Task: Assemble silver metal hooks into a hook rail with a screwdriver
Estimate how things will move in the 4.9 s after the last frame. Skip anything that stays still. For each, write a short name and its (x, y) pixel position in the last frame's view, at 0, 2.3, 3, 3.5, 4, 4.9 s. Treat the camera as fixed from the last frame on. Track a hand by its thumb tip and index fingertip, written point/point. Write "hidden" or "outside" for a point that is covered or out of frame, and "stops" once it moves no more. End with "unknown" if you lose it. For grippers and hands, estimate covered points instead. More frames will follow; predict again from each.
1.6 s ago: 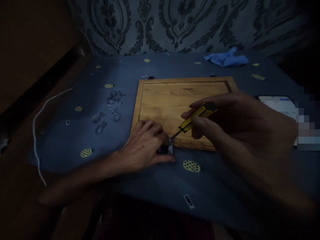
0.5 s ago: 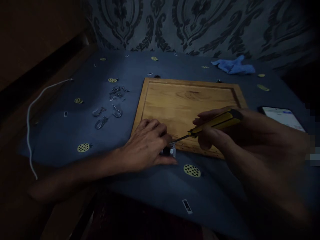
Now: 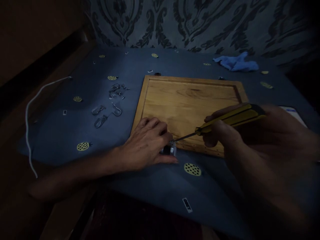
yellow and black screwdriver: (218, 124) (218, 126) (218, 126) (229, 126) (231, 125) (236, 122)
right hand: (201, 117)/(212, 120) (201, 119)/(216, 125) (202, 120)/(218, 129) (209, 118)/(220, 123) unknown

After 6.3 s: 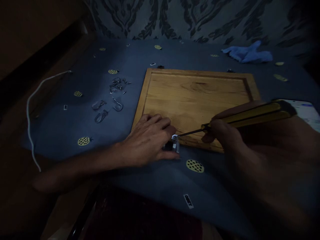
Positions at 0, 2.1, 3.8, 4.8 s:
yellow and black screwdriver: (233, 120) (222, 120) hidden (241, 121)
right hand: (204, 116)/(211, 124) (198, 121)/(199, 117) unknown

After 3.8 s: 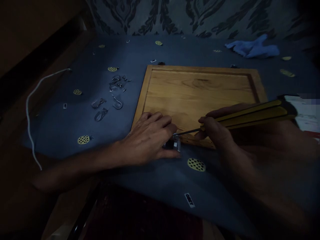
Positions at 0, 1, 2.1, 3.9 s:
yellow and black screwdriver: hidden (246, 118) (231, 126) (243, 118)

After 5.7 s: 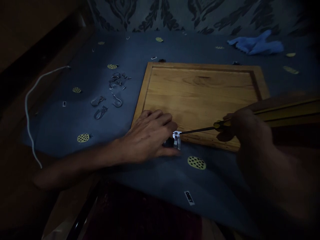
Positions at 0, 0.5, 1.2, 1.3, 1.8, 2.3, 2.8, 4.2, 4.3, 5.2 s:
yellow and black screwdriver: (250, 119) (240, 119) (236, 123) (236, 122) (229, 114) (227, 113) (226, 115) (229, 117) stops
right hand: (224, 112)/(229, 131) (204, 115)/(220, 118) (197, 120)/(227, 124) (201, 116)/(225, 118) (205, 115)/(209, 106) (211, 119)/(229, 72) (206, 117)/(213, 106) (199, 119)/(207, 120) (199, 119)/(208, 121) (198, 122)/(214, 126)

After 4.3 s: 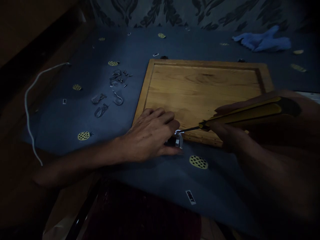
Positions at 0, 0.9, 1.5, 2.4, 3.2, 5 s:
yellow and black screwdriver: (236, 115) (237, 117) (234, 116) (228, 106) (231, 107) (231, 111)
right hand: (202, 117)/(212, 119) (201, 120)/(219, 125) (202, 116)/(215, 122) (204, 108)/(207, 98) (202, 111)/(222, 79) (201, 111)/(212, 117)

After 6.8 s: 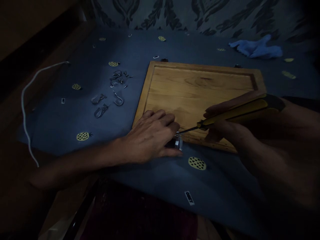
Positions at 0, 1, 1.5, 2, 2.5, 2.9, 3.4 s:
yellow and black screwdriver: (229, 115) (243, 117) (244, 115) (245, 113) (236, 115) (242, 115) (236, 117)
left hand: (182, 156)/(173, 134) (183, 156)/(174, 133) (182, 155)/(175, 132) (181, 157)/(174, 132) (183, 159)/(176, 132) (181, 154)/(174, 131) (198, 128)/(194, 109)
right hand: (207, 115)/(204, 114) (220, 114)/(215, 112) unknown

